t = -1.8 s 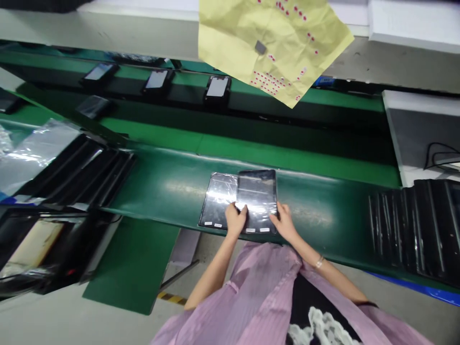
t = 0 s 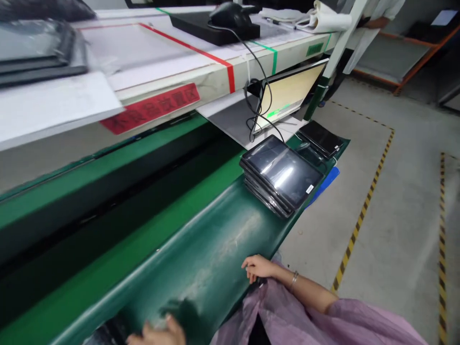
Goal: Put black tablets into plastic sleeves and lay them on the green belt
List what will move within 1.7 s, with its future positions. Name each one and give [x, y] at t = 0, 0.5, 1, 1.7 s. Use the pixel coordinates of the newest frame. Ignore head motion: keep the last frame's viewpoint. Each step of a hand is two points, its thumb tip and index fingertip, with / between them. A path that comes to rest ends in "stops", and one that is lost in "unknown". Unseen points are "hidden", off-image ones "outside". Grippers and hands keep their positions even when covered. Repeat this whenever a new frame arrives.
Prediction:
left hand: [187, 297]/[162, 300] [238, 241]/[222, 240] stops
right hand: [239, 270]/[240, 271] [282, 230]/[282, 228] stops

